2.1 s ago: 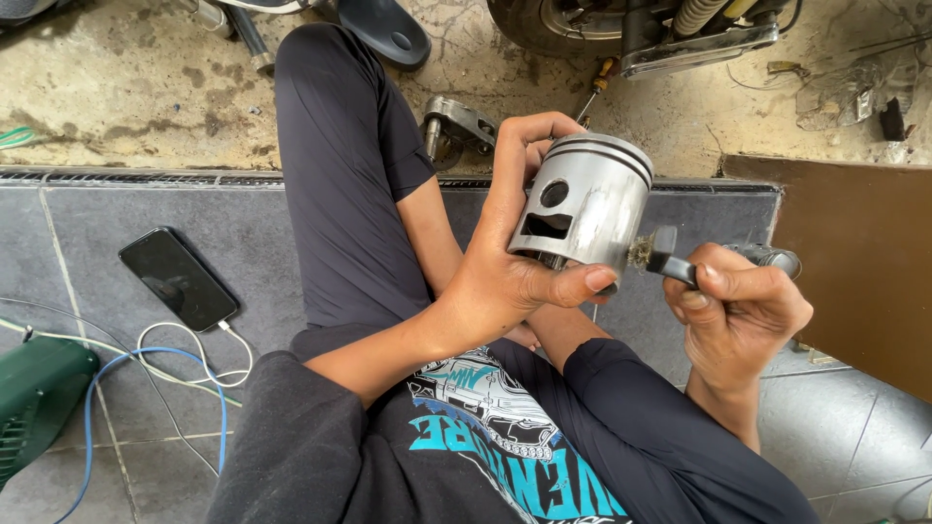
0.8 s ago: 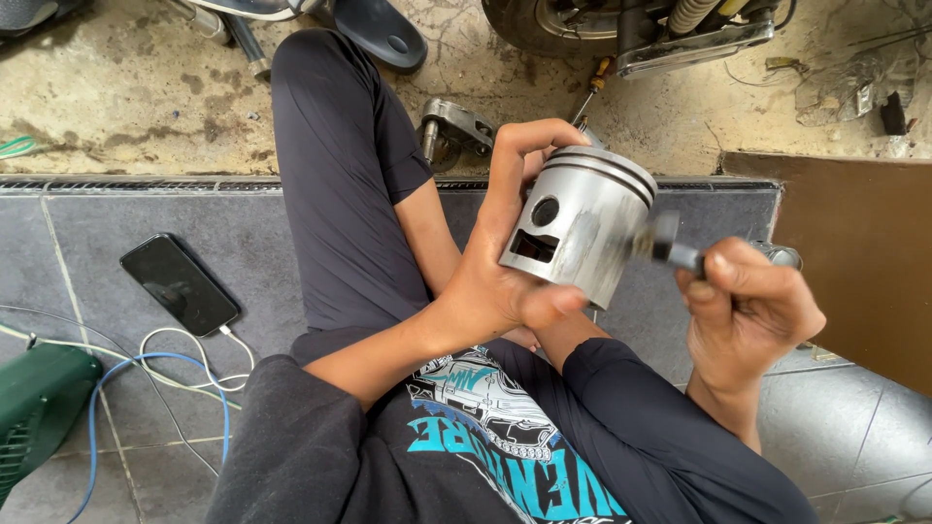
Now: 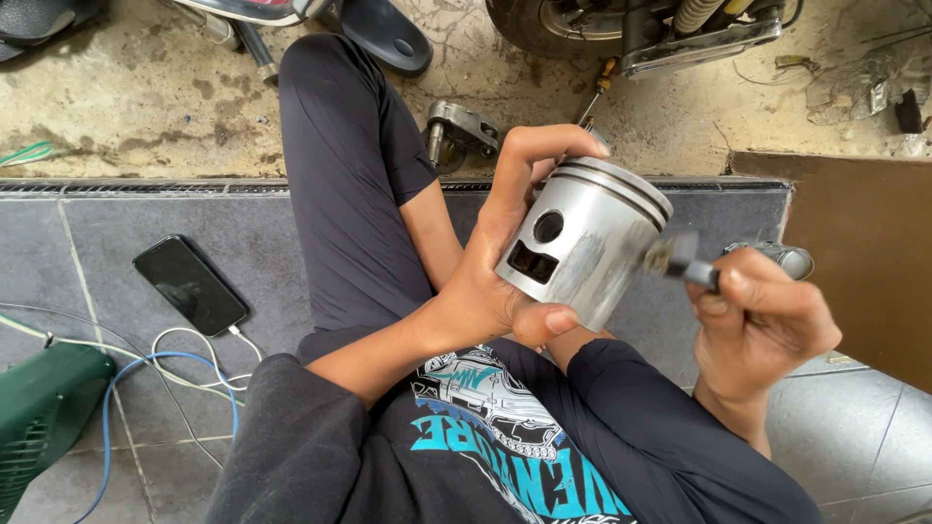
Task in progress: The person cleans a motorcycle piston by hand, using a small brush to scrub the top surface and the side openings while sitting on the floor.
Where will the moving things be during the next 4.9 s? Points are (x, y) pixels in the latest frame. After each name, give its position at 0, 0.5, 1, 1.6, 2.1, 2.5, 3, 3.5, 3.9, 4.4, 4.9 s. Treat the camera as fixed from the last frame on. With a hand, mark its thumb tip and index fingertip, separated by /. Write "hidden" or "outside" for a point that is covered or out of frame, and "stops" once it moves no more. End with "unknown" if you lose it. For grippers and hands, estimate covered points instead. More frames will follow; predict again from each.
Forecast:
silver metal piston: (587, 240) (591, 242) (589, 243) (587, 238) (671, 243) (721, 231) (690, 218) (682, 226) (686, 228) (679, 219) (679, 225)
small dark-handled wire brush: (699, 272) (683, 291) (651, 323) (687, 258) (681, 267) (703, 281) (720, 242) (733, 228) (685, 246) (657, 261) (687, 249)
left hand: (567, 321)/(591, 155) (573, 316)/(594, 158) (576, 312)/(592, 165) (581, 303)/(586, 158) (693, 318)/(640, 167) (726, 310)/(725, 137) (678, 293)/(708, 120) (669, 288)/(717, 146) (671, 290)/(717, 160) (662, 283)/(708, 153) (667, 279)/(710, 161)
right hand: (711, 293)/(728, 289) (700, 300)/(715, 297) (671, 313)/(678, 318) (703, 276)/(719, 275) (712, 311)/(707, 280) (746, 327)/(721, 295) (714, 281)/(749, 256) (732, 272)/(746, 242) (695, 284)/(705, 256) (678, 280)/(688, 272) (700, 284)/(703, 257)

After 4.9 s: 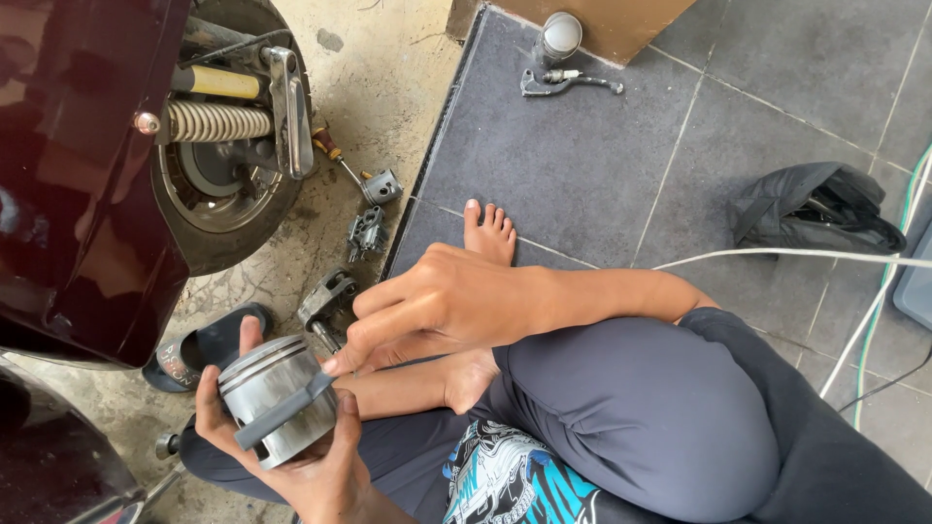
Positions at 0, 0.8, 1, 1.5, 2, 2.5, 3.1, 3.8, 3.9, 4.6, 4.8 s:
silver metal piston: (278, 399) (277, 399) (280, 394) (285, 396) (285, 395) (289, 393) (280, 391) (267, 386) (262, 391) (288, 353) (276, 352)
small dark-handled wire brush: (306, 394) (308, 379) (318, 412) (318, 409) (326, 422) (311, 375) (318, 416) (301, 386) (300, 404) (342, 407) (290, 359)
left hand: (350, 391)/(218, 375) (349, 393)/(214, 374) (353, 392)/(222, 376) (358, 392)/(224, 377) (355, 397)/(226, 375) (356, 386)/(230, 366) (356, 384)/(220, 368) (339, 380)/(200, 359) (336, 379)/(191, 362) (347, 343)/(224, 327) (347, 359)/(218, 339)
right hand: (368, 360)/(332, 364) (371, 349)/(334, 348) (374, 364)/(349, 381) (376, 365)/(348, 378) (382, 377)/(351, 384) (371, 345)/(336, 343) (375, 374)/(346, 382) (365, 357)/(333, 358) (365, 366)/(330, 369) (400, 378)/(368, 384) (354, 338)/(321, 339)

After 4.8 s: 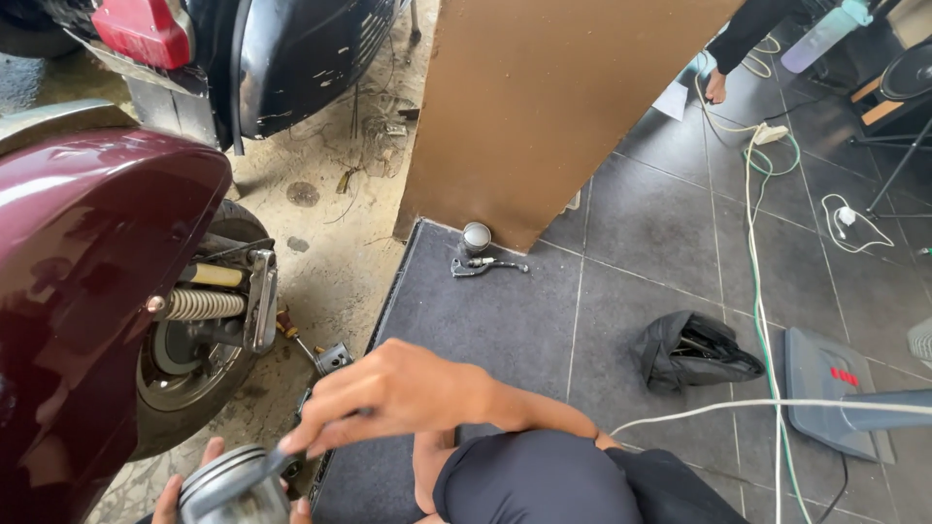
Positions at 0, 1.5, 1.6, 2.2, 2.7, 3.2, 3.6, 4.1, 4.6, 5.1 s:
silver metal piston: (233, 495) outside outside outside outside outside outside outside outside outside
small dark-handled wire brush: (262, 470) outside outside outside outside outside outside outside outside outside
left hand: (300, 500)/(180, 482) outside outside outside outside outside outside outside outside outside
right hand: (318, 451)/(291, 450) outside (282, 518)/outside outside (283, 486)/outside outside (291, 479)/(255, 506) (278, 511)/outside outside (281, 523)/(247, 522)

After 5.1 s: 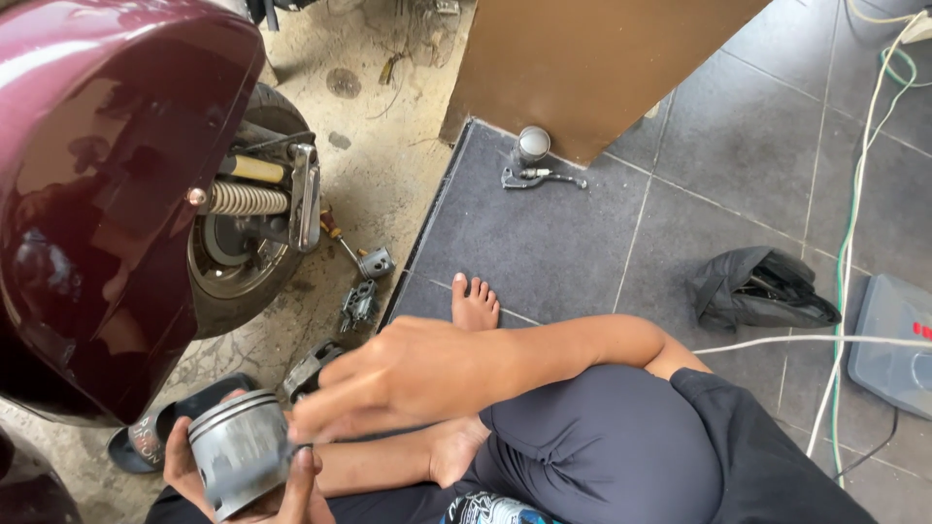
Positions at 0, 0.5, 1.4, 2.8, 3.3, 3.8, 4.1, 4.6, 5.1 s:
small dark-handled wire brush: (278, 453) (275, 447) (276, 476) (278, 476) (277, 471) (273, 470) (271, 453) (272, 478) (265, 472)
right hand: (331, 433)/(299, 427) (329, 438)/(298, 429) (336, 445)/(302, 448) (337, 448)/(305, 446) (332, 448)/(296, 444) (338, 441)/(296, 438) (327, 441)/(294, 430) (330, 450)/(295, 447) (325, 441)/(292, 438)

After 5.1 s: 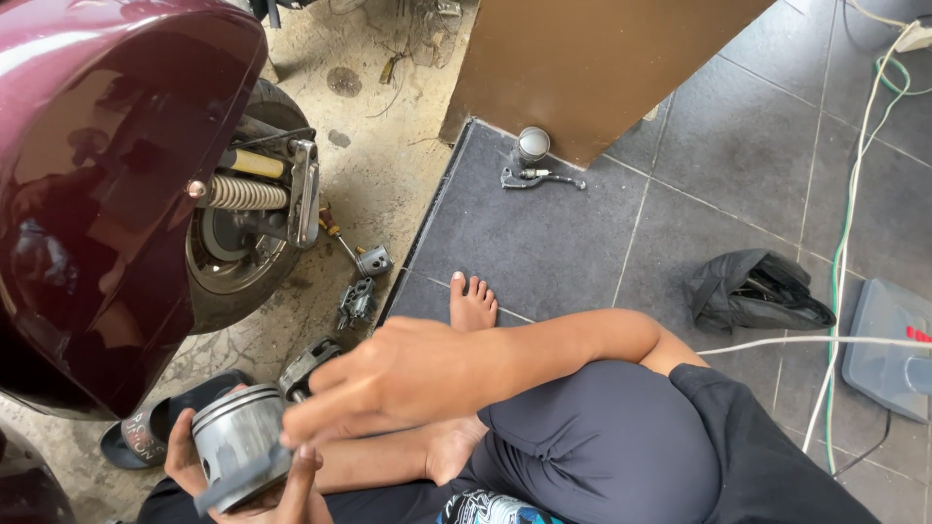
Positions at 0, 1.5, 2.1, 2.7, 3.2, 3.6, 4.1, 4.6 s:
silver metal piston: (242, 444) (254, 438) (266, 425) (276, 424) (275, 426) (274, 424) (272, 425) (270, 431)
small dark-handled wire brush: (266, 464) (297, 437) (288, 443) (294, 432) (301, 451) (297, 387) (300, 407) (293, 423)
left hand: (308, 442)/(186, 418) (319, 438)/(194, 414) (328, 427)/(212, 400) (333, 423)/(218, 394) (329, 430)/(217, 398) (330, 423)/(220, 393) (330, 423)/(215, 394) (329, 429)/(212, 404)
right hand: (326, 435)/(293, 431) (352, 412)/(324, 413) (343, 414)/(312, 416) (348, 415)/(319, 410) (354, 422)/(328, 418) (346, 376)/(327, 373) (345, 391)/(330, 398) (340, 403)/(322, 409)

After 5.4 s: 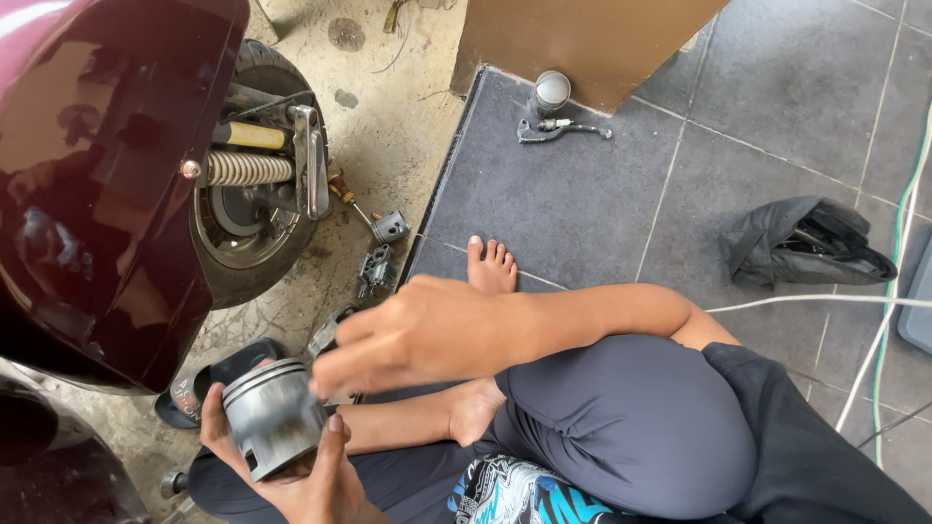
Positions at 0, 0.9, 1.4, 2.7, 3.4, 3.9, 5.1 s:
small dark-handled wire brush: (296, 397) (303, 388) (300, 386) (292, 423) (291, 452) (290, 459) (296, 459)
left hand: (334, 413)/(212, 392) (340, 409)/(225, 383) (341, 411)/(230, 383) (345, 408)/(232, 375) (341, 403)/(229, 382) (331, 421)/(214, 399) (338, 406)/(225, 383)
right hand: (351, 384)/(322, 382) (352, 377)/(328, 372) (355, 368)/(329, 361) (339, 410)/(313, 403) (339, 439)/(304, 435) stops

